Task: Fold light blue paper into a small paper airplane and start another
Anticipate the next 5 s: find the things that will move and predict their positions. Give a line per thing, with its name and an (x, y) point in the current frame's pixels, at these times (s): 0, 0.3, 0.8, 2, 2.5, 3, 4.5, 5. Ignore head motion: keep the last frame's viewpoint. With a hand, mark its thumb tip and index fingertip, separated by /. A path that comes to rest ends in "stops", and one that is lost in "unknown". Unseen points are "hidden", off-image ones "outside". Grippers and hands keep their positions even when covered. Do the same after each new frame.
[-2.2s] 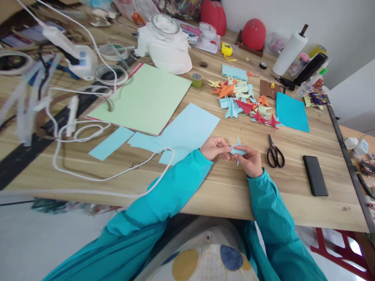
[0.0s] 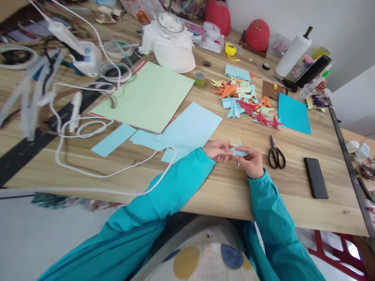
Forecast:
left hand: (236, 153)/(227, 151) (236, 155)/(227, 150) (235, 155)/(224, 149) (236, 155)/(225, 147) (236, 155)/(229, 145) (235, 158)/(233, 148) (235, 157)/(237, 145) (232, 155)/(239, 144)

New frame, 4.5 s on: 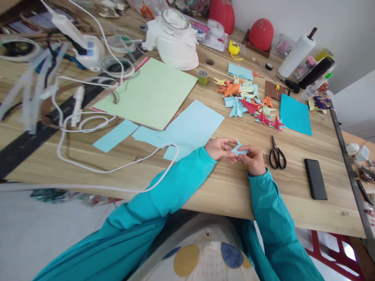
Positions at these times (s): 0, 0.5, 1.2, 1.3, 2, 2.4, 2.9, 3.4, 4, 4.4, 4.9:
right hand: (238, 155)/(238, 151) (241, 154)/(241, 149) (238, 154)/(238, 149) (238, 155)/(237, 149) (238, 156)/(236, 148) (235, 157)/(235, 151) (239, 152)/(239, 147) (244, 148)/(247, 142) (243, 148)/(246, 143) (240, 152)/(241, 143) (238, 154)/(240, 144)

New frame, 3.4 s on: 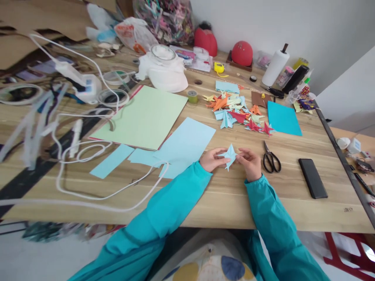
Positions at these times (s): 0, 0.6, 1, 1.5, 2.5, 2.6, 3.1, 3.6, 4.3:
left hand: (232, 160)/(230, 151) (234, 167)/(234, 157) (232, 161)/(230, 148) (232, 162)/(231, 148) (231, 158)/(229, 148) (231, 159)/(229, 149) (231, 158)/(231, 148) (232, 158)/(230, 155) (233, 160)/(230, 159)
right hand: (236, 156)/(239, 150) (236, 156)/(239, 151) (232, 161)/(234, 152) (231, 162)/(232, 153) (231, 162)/(228, 159) (231, 162)/(228, 161) (231, 162)/(228, 161) (229, 162)/(229, 161) (232, 157)/(237, 160)

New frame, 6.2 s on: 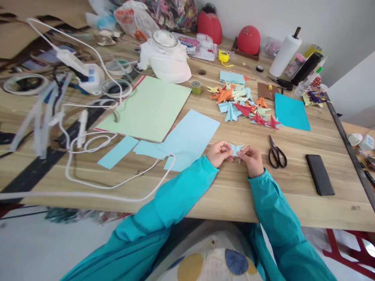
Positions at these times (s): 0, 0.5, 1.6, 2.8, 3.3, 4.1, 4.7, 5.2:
left hand: (238, 152)/(230, 150) (237, 152)/(230, 150) (239, 155)/(231, 150) (238, 153)/(231, 149) (237, 154)/(231, 149) (237, 155)/(232, 152) (239, 160)/(232, 155) (238, 160)/(233, 157)
right hand: (236, 152)/(242, 155) (236, 152)/(242, 155) (234, 154)/(242, 155) (236, 152)/(236, 157) (235, 152)/(235, 157) (240, 150)/(238, 157) (235, 153)/(237, 170) (238, 153)/(238, 170)

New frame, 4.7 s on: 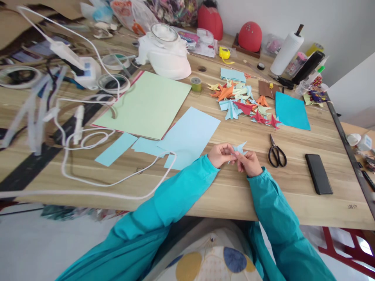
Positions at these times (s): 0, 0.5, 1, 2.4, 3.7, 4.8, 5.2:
small light blue folded paper airplane: (239, 149) (239, 150) (240, 150) (236, 146) (234, 144) stops
left hand: (240, 159)/(232, 154) (239, 158)/(233, 155) (239, 157)/(234, 154) (239, 156)/(233, 150) (238, 152)/(236, 150) stops
right hand: (235, 152)/(237, 168) (239, 152)/(238, 168) (240, 150)/(238, 166) (239, 151)/(242, 150) (237, 154)/(238, 153) stops

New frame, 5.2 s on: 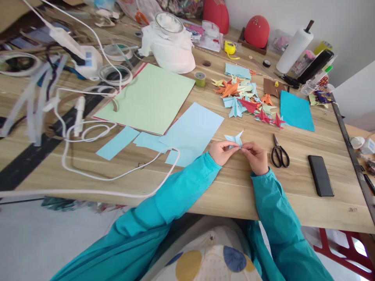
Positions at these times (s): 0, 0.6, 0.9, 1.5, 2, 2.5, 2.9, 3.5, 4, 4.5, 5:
left hand: (241, 148)/(239, 147) (241, 148)/(241, 147) (239, 145)/(241, 143) (240, 149)/(240, 145) (239, 149)/(240, 146) (243, 151)/(240, 146) (242, 152)/(241, 146) (242, 151)/(237, 148) (241, 152)/(234, 148) (241, 151)/(234, 147) (244, 155)/(236, 151)
right hand: (242, 149)/(242, 149) (242, 148)/(243, 149) (244, 147)/(246, 148) (243, 147)/(245, 148) (243, 147)/(245, 148) (243, 147)/(245, 149) (244, 148)/(247, 149) (242, 149)/(245, 150) (242, 150)/(244, 151) (244, 148)/(245, 149) (240, 150)/(241, 162)

